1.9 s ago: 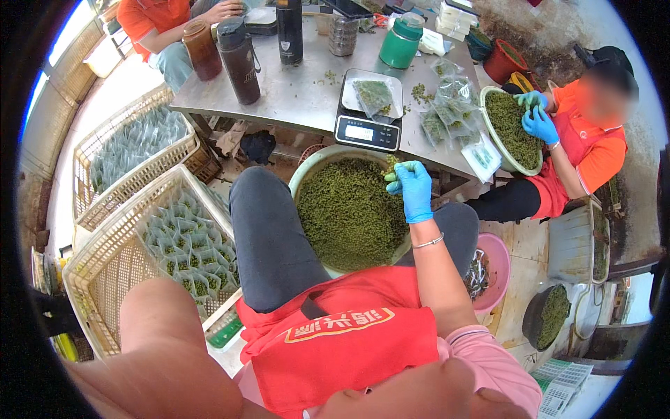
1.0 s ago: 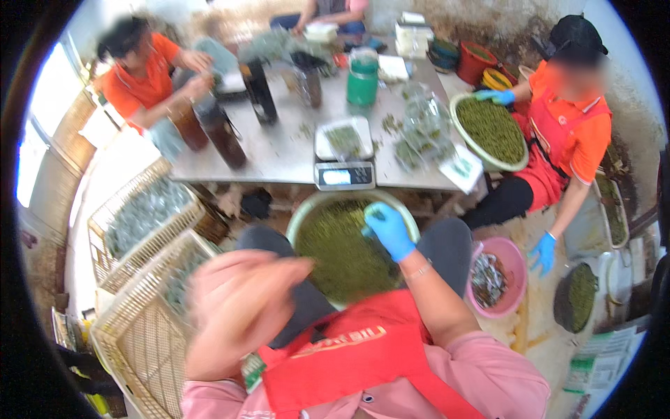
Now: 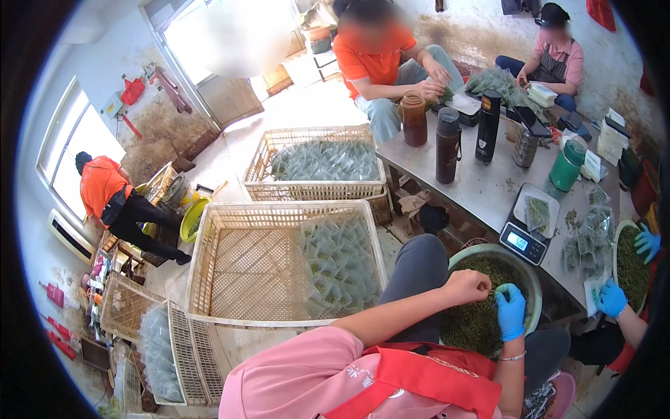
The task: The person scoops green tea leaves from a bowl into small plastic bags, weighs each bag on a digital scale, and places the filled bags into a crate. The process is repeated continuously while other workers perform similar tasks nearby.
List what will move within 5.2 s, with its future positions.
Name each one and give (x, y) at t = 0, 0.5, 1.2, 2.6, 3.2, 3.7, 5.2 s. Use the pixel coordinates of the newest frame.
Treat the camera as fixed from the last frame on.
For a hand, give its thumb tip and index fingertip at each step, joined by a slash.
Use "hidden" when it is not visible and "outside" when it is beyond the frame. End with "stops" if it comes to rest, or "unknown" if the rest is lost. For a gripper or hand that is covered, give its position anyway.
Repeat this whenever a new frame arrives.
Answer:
pinch of green tea leaves: (495, 294) (493, 295) (506, 295) (488, 294) (485, 310) (537, 250) (541, 236)
left hand: (486, 292)/(486, 289) (488, 294)/(483, 292) (487, 278)/(486, 279) (488, 290)/(487, 290) (478, 304)/(476, 299) (483, 311)/(487, 302) (519, 248)/(538, 233)
right hand: (498, 296)/(500, 293) (493, 298)/(495, 297) (513, 293)/(513, 286) (492, 291)/(490, 287) (489, 311)/(486, 310) (542, 256)/(539, 249) (536, 241)/(540, 238)

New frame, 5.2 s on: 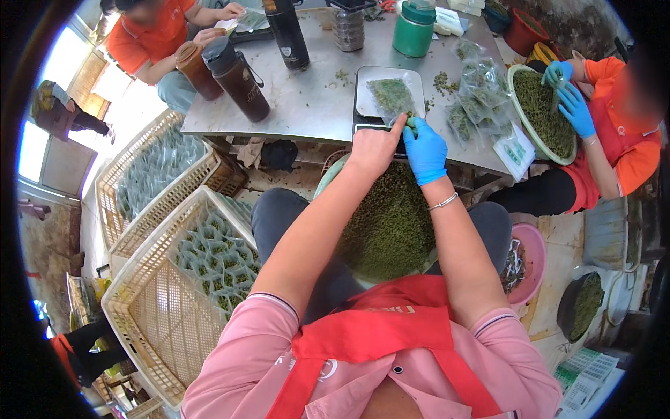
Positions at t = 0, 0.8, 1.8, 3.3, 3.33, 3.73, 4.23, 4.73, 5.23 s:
small clear bag of green tea leaves: (392, 97) (390, 98) (341, 136) (172, 223) (165, 237) (160, 272) (176, 251) hidden hidden
left hand: (388, 144)/(403, 118) (329, 146)/(324, 133) (340, 158)/(326, 134) (182, 222)/(178, 216) (171, 237)/(167, 231) (165, 267)/(165, 269) (177, 245)/(167, 240) (327, 184)/(324, 169) (344, 194)/(344, 181)
right hand: (405, 128)/(409, 123) (406, 141)/(406, 124) (347, 159)/(336, 143) (418, 114)/(418, 94) (423, 116)/(424, 95) (411, 178)/(406, 164) (389, 216)/(392, 199) (394, 162)/(392, 136) (400, 145)/(399, 122)

